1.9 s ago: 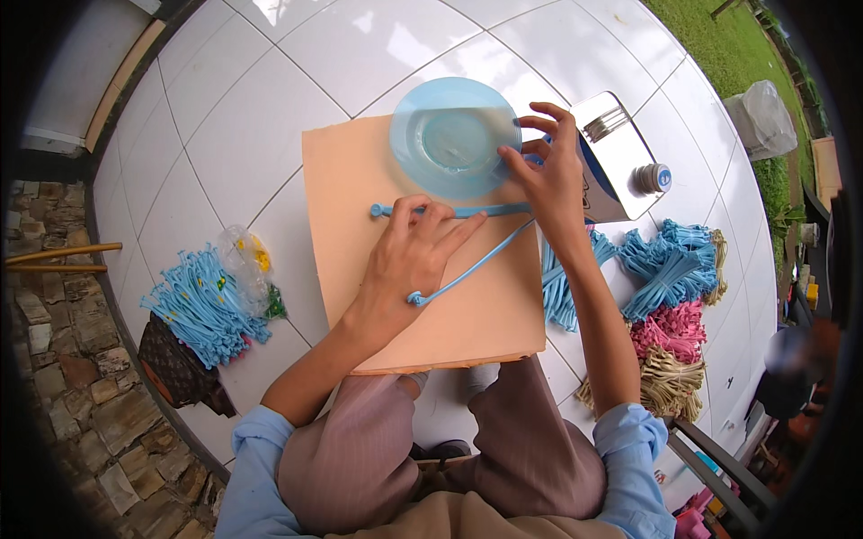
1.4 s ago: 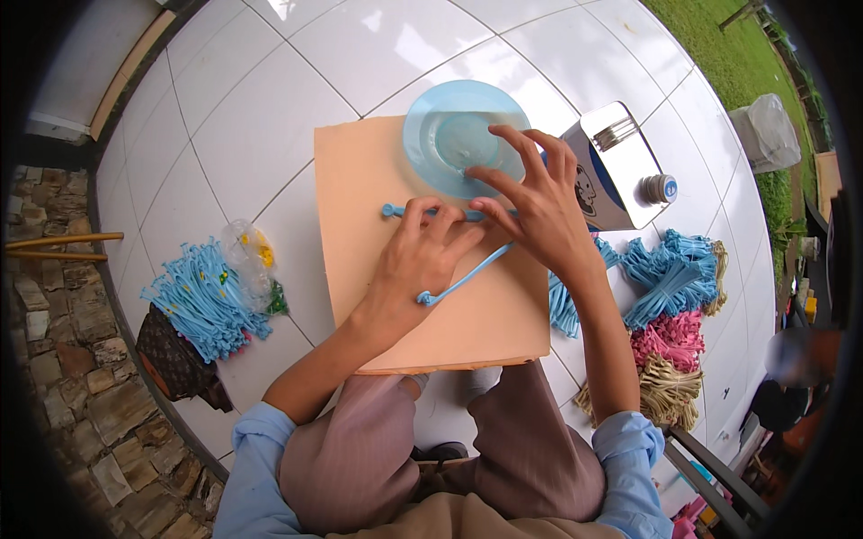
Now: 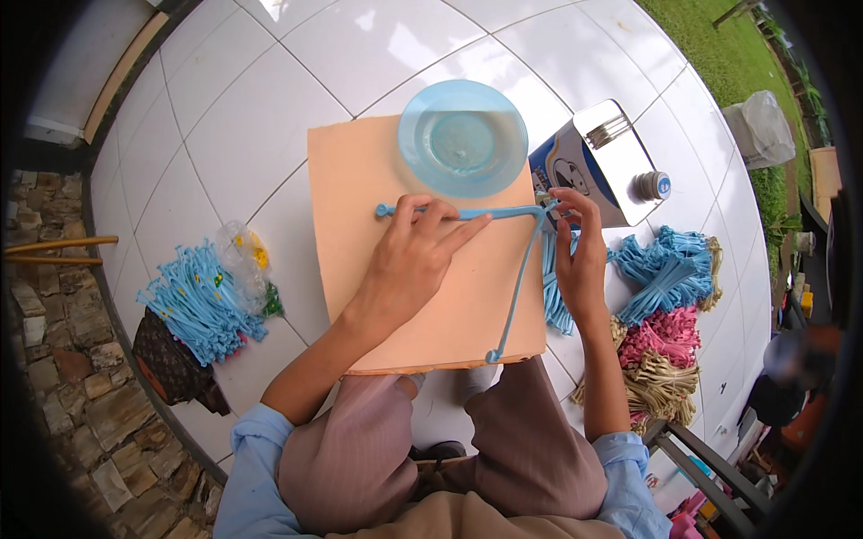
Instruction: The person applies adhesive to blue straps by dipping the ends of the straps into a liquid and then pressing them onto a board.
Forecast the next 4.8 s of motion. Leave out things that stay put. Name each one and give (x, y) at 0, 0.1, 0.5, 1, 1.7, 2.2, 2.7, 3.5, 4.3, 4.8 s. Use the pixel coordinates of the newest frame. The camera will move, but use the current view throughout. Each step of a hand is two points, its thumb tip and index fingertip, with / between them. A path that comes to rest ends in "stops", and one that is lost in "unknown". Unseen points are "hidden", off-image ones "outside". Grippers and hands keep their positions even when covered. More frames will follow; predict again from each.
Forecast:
blue V-shaped sandal strap: (512, 212) (510, 212) (516, 243) (665, 400) (697, 473) (626, 533) (637, 483) (542, 262) (508, 231) (510, 229)
left hand: (445, 246)/(482, 219) (445, 244)/(476, 218) (453, 241)/(467, 230) (532, 419)/(616, 485) (638, 471)/(626, 433) (618, 503)/(599, 477) (643, 497)/(656, 452) (445, 255)/(441, 239) (407, 254)/(443, 236) (425, 272)/(449, 239)
right hand: (551, 225)/(553, 196) (549, 224)/(552, 192) (564, 249)/(576, 225) (721, 398)/(791, 292) unknown

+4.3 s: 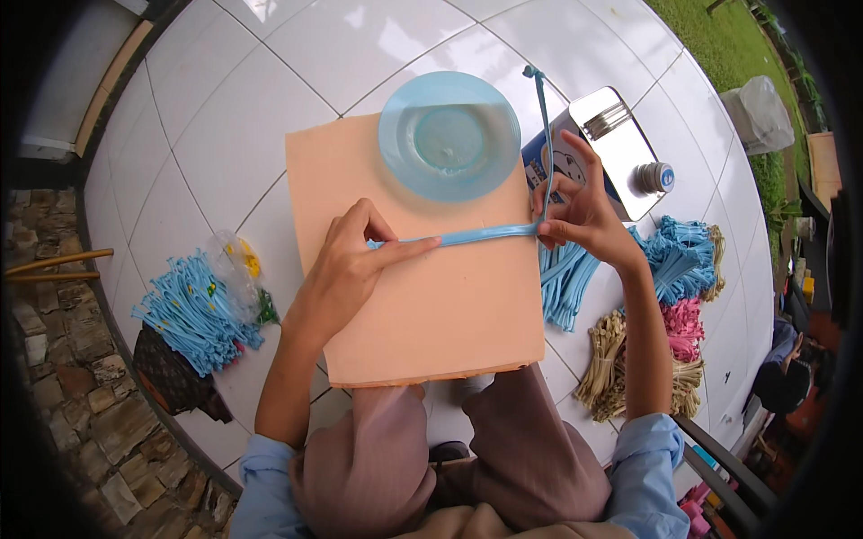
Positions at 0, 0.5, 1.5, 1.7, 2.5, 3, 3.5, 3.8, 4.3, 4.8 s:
blue V-shaped sandal strap: (502, 232) (503, 229) (496, 230) (489, 230) (496, 231) (492, 231) (486, 223) (485, 222) (498, 235) (551, 495)
left hand: (396, 260)/(432, 239) (415, 278)/(439, 243) (445, 278)/(473, 236) (442, 280)/(471, 237) (440, 282)/(471, 235) (443, 281)/(470, 238) (444, 280)/(471, 238) (444, 280)/(472, 236) (446, 267)/(469, 242) (348, 478)/(306, 516)
right hand: (539, 227)/(560, 136) (539, 221)/(560, 136) (521, 218)/(515, 151) (491, 208)/(471, 168) (479, 203)/(462, 170) (524, 236)/(512, 223) (528, 247)/(518, 238) (525, 247)/(515, 233) (544, 243)/(531, 224) (619, 527)/(645, 538)

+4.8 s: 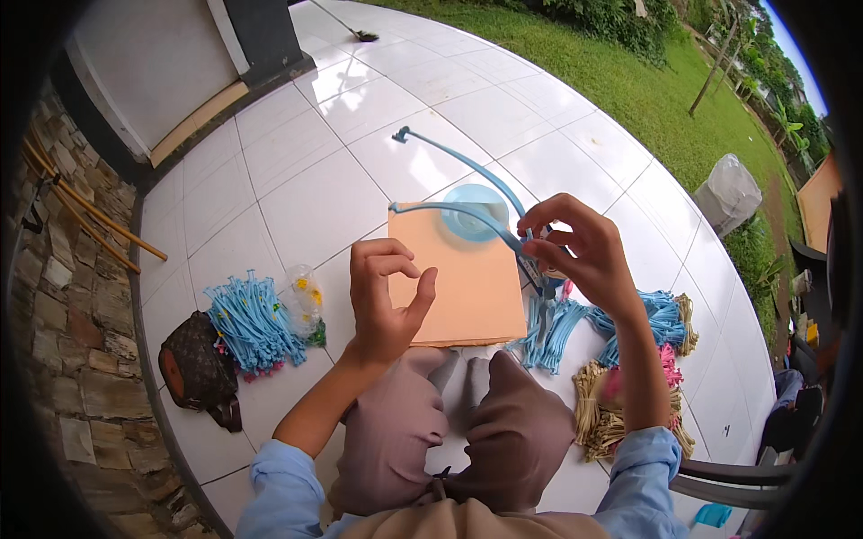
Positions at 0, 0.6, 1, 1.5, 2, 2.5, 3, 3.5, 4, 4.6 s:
blue V-shaped sandal strap: (502, 226) (251, 285) (327, 316) (352, 299) stops
blue V-shaped sandal strap: hidden hidden hidden hidden hidden hidden (539, 326) (538, 329) (601, 293) (597, 245)
left hand: (441, 277)/(431, 268) (249, 248)/(254, 248) (316, 280)/(323, 285) (353, 304)/(346, 297) (389, 262)/(382, 234) (559, 313)/(555, 303) (527, 346)/(526, 335) (533, 338)/(525, 330) (572, 301)/(572, 286) (581, 274)/(567, 261)
right hand: (527, 242)/(523, 222) (285, 188)/(304, 165) (347, 315)/(359, 309) (361, 320)/(373, 299) (401, 273)/(414, 247) (579, 306)/(592, 299) (548, 358)/(549, 360) (542, 349)/(546, 355) (597, 308)/(608, 314) (620, 274)/(627, 278)

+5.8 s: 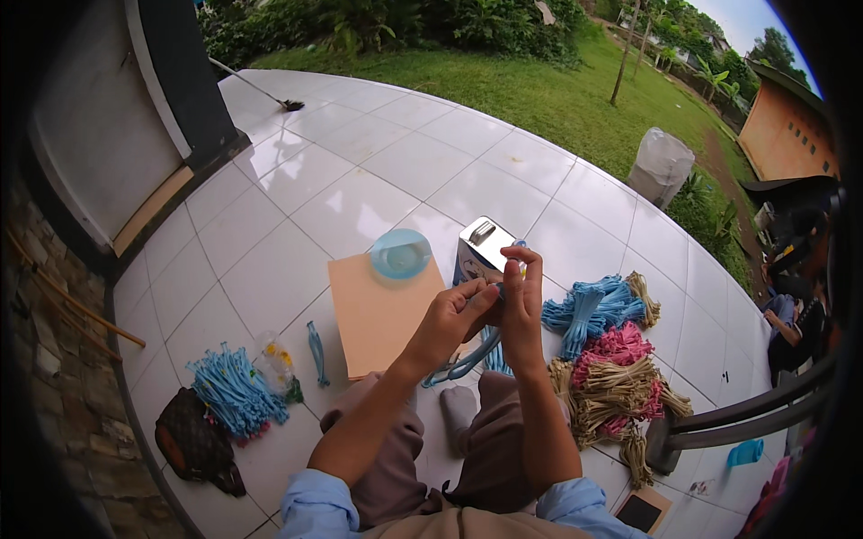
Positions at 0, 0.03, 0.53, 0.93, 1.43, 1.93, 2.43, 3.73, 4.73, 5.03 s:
blue V-shaped sandal strap: (472, 356) (471, 356) (479, 371) (475, 351) (494, 323) (486, 305) (465, 284) (434, 299) stops
left hand: (489, 286)/(504, 292) (488, 286)/(505, 289) (414, 246)/(430, 291) (468, 257)/(469, 297) (466, 250)/(477, 288) (469, 239)/(512, 245) (386, 239)/(418, 212) (408, 310)/(407, 306) (407, 315)/(417, 303) (410, 316)/(420, 302)
right hand: (511, 258)/(508, 248) (514, 257)/(509, 248) (562, 254)/(555, 252) (509, 272)/(510, 261) (518, 287)/(534, 289) (493, 327)/(497, 283) (506, 289)/(490, 268) (451, 298)/(454, 279) (451, 287)/(450, 278) (451, 288)/(448, 278)

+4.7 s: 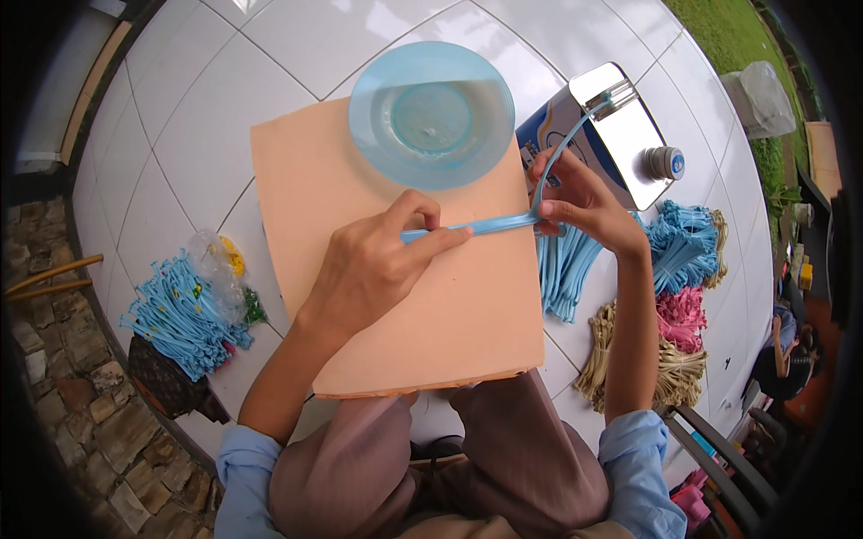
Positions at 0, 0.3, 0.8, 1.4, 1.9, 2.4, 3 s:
blue V-shaped sandal strap: (504, 222) (506, 220) (506, 221) (502, 221) (484, 225) (482, 227) (489, 225)
right hand: (539, 208)/(534, 177) (538, 208)/(529, 176) (536, 182)/(531, 175) (534, 189)/(546, 161) (526, 185)/(471, 152) (472, 187)/(456, 158) (526, 245)/(512, 233)

